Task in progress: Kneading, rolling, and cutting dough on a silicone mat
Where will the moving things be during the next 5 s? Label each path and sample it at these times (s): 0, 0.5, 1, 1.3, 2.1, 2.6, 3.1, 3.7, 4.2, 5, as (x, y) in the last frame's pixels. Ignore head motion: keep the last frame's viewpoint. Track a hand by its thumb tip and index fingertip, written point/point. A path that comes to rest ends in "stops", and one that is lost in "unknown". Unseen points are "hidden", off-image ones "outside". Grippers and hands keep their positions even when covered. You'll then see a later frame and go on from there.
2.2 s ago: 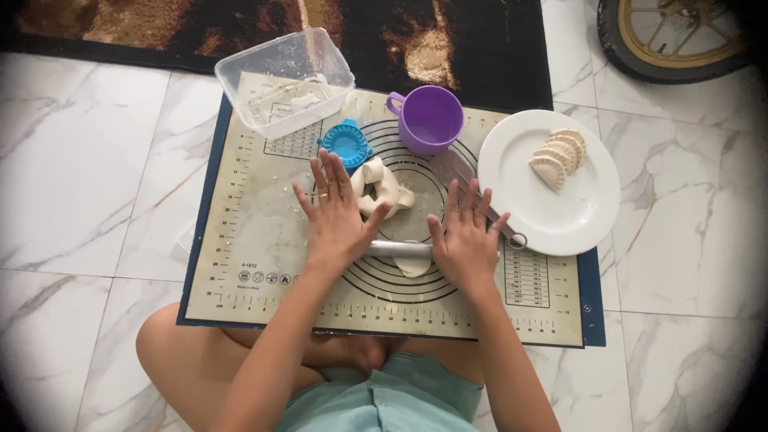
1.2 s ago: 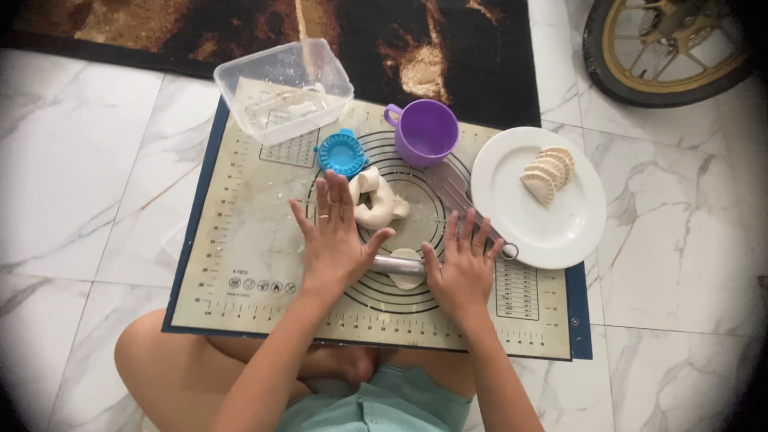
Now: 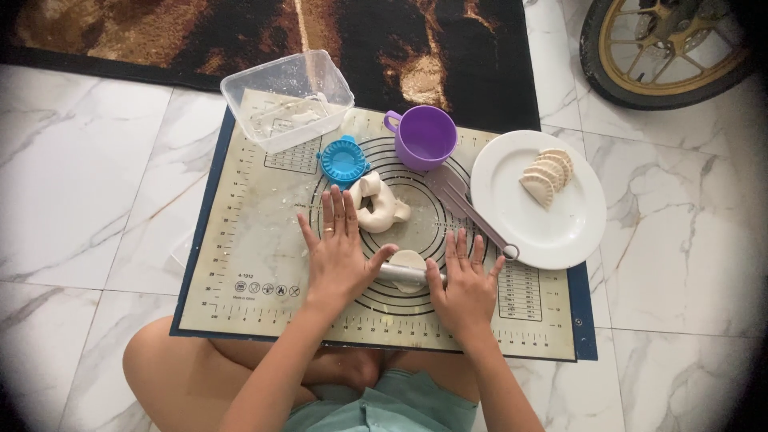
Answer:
metal rolling pin: (401, 274) (403, 275) (404, 258) (404, 263) (407, 270) (409, 265) (407, 264) (406, 263) (406, 265) (403, 272)
mauve silicone spatula: (470, 211) (470, 211) (470, 211) (470, 211) (470, 213) (471, 282) (436, 295) (435, 294) (467, 262) (476, 239)
left hand: (399, 243)/(348, 193) (395, 243)/(351, 196) (391, 206)/(342, 166) (391, 217)/(343, 177) (398, 254)/(385, 236) (396, 268)/(394, 262) (395, 264)/(391, 259) (383, 273)/(390, 248) (375, 250)/(373, 234) (377, 242)/(344, 203)
right hand: (427, 264)/(450, 234) (427, 270)/(448, 238) (431, 233)/(454, 200) (434, 246)/(456, 212) (471, 228)/(481, 218) (466, 292)/(461, 288) (429, 296)/(428, 303) (431, 295)/(430, 306) (469, 266)/(463, 270) (425, 253)/(441, 214)

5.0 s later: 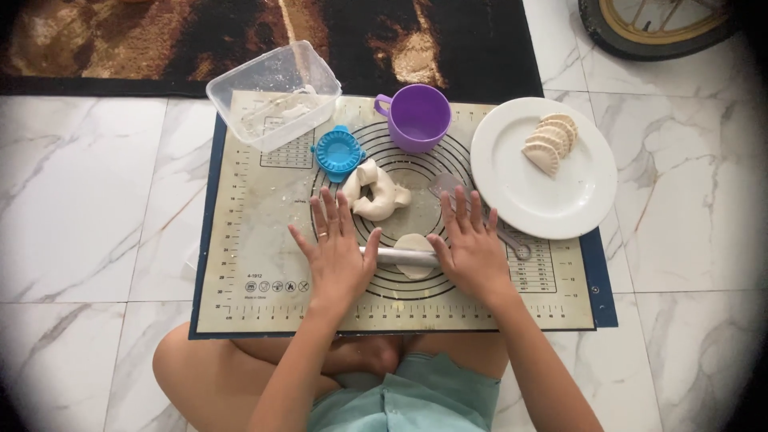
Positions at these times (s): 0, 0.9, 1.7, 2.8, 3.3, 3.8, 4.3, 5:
metal rolling pin: (408, 257) (408, 254) (408, 241) (407, 250) (406, 256) (406, 267) (408, 282) (407, 256)
left hand: (379, 230)/(342, 194) (389, 229)/(343, 194) (388, 206)/(335, 168) (375, 213)/(333, 179) (379, 224)/(333, 192) (378, 248)/(338, 217) (380, 282)/(333, 243) (388, 225)/(334, 192)
right hand: (428, 236)/(442, 195) (430, 227)/(452, 186) (422, 198)/(444, 157) (426, 216)/(447, 179) (428, 225)/(452, 187) (432, 250)/(451, 211) (430, 294)/(451, 247) (427, 231)/(443, 191)

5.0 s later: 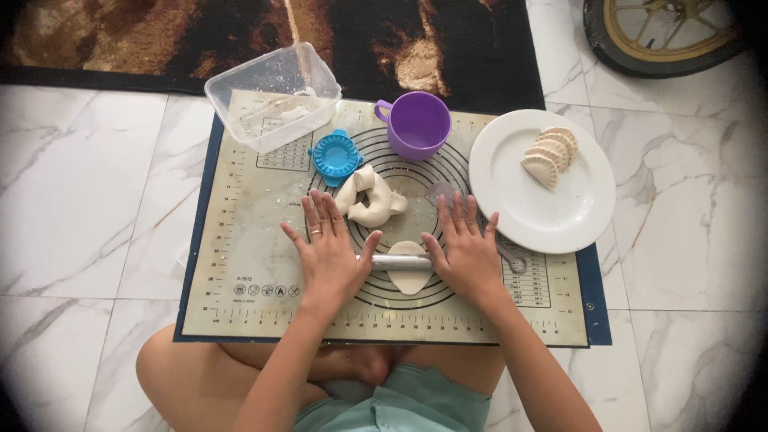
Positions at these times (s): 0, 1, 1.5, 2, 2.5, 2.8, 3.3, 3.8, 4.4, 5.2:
metal rolling pin: (400, 263) (399, 260) (397, 284) (403, 243) (396, 237) (397, 248) (401, 284) (491, 214) (456, 240) (453, 239)
left hand: (381, 231)/(329, 195) (377, 222)/(326, 187) (375, 261)/(323, 229) (384, 194)/(319, 155) (380, 188)/(315, 162) (381, 205)/(327, 170) (382, 258)/(336, 214) (407, 254)/(404, 237) (423, 273)/(414, 248) (427, 294)/(411, 241)
right hand: (421, 238)/(439, 199) (420, 233)/(444, 196) (426, 294)/(433, 271) (430, 250)/(433, 231) (427, 229)/(434, 196) (428, 247)/(439, 210) (443, 288)/(444, 268) (507, 264)/(513, 251) (484, 278)/(492, 263) (481, 245)/(484, 234)

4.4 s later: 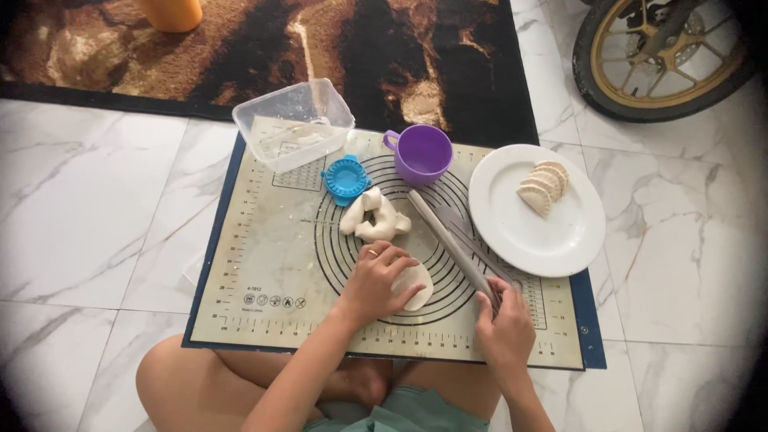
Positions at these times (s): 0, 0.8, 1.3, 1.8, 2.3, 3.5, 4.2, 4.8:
metal rolling pin: (456, 253) (453, 251) (453, 251) (453, 251) (453, 251) (453, 251) (457, 243) (407, 281)
small flat dough round: (410, 284) (408, 281) (408, 282) (408, 282) (409, 280) (413, 269) (406, 288) (405, 287)
mauve silicone spatula: (479, 253) (476, 251) (488, 251) (463, 297) (445, 298) (523, 252) (514, 247) (514, 247)
left hand: (424, 288)/(416, 264) (428, 309)/(413, 257) (421, 322)/(419, 251) (421, 312)/(416, 243) (418, 319)/(416, 244) (431, 275)/(419, 270) (394, 267)/(381, 262) (411, 269)/(374, 211)
right hand: (482, 297)/(489, 283) (479, 265)/(482, 254) (490, 262)/(499, 263) (461, 300)/(464, 309) (441, 296)/(451, 313) (516, 246)/(523, 254) (464, 273)/(479, 260) (439, 310)/(440, 289)

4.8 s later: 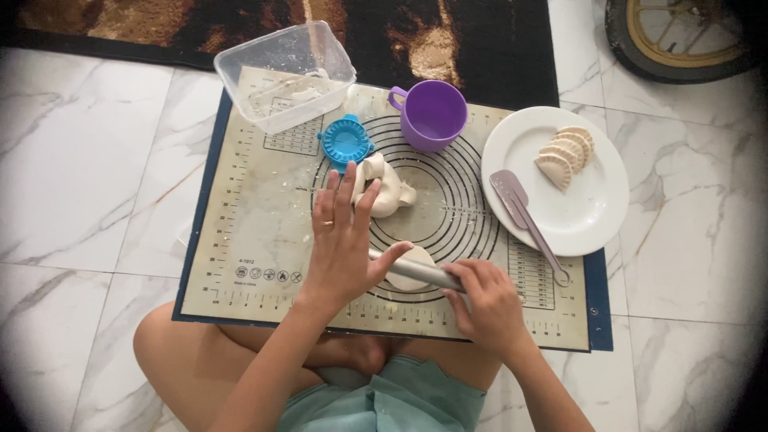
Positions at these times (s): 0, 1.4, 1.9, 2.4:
metal rolling pin: (414, 270) (397, 277) (397, 262) (395, 276)
left hand: (417, 249)/(378, 183) (404, 252)/(354, 192) (406, 218)/(352, 165) (400, 245)/(350, 184)
right hand: (444, 289)/(446, 267) (426, 283)/(446, 239) (431, 249)/(446, 209) (426, 280)/(447, 236)

